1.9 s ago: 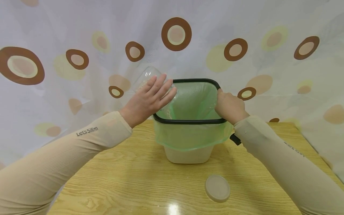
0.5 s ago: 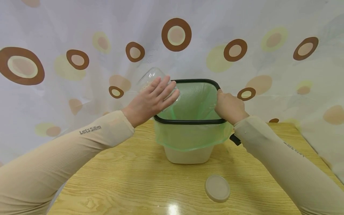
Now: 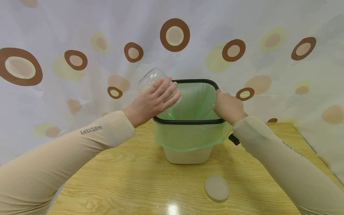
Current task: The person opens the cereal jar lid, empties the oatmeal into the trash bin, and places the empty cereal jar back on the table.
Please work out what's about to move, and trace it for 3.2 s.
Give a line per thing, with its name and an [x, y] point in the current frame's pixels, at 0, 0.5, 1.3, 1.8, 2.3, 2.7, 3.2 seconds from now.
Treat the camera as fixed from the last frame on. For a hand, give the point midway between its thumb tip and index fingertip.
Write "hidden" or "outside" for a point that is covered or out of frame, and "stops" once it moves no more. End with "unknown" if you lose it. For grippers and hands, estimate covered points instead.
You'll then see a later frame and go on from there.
left hand: [174, 93] [174, 94] [174, 95] [176, 96] [177, 97] stops

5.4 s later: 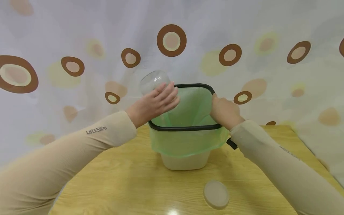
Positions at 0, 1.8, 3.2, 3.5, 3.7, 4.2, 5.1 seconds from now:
clear cereal jar: [159, 90] [158, 90] hidden hidden [150, 79] [139, 96] [123, 106]

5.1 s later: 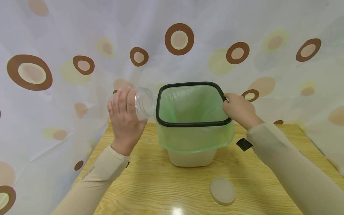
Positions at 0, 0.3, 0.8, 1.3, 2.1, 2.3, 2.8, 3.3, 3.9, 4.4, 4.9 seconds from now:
clear cereal jar: [133, 103] [133, 107] [134, 117] [137, 127] [140, 140] [142, 143] [143, 148] [147, 151] [149, 153] [151, 157] [156, 161]
left hand: [145, 101] [142, 104] [141, 112] [143, 124] [149, 138] [149, 141] [150, 146] [153, 149] [156, 151] [158, 154] [162, 158]
right hand: [226, 98] [229, 99] [233, 101] [237, 104] [239, 109] [240, 111] [241, 113] [241, 116] [240, 121] [240, 123] [239, 125]

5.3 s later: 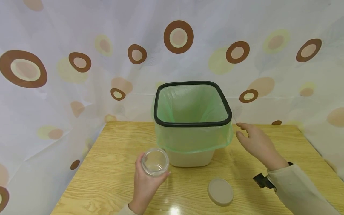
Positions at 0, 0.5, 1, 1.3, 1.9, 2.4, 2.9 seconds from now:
clear cereal jar: [155, 164] [158, 168] [160, 170] [161, 171] [163, 173] stops
left hand: [161, 161] [164, 164] [166, 167] [167, 168] [169, 170] stops
right hand: [237, 127] [237, 128] [238, 130] [238, 131] [238, 134] [239, 136] [238, 137]

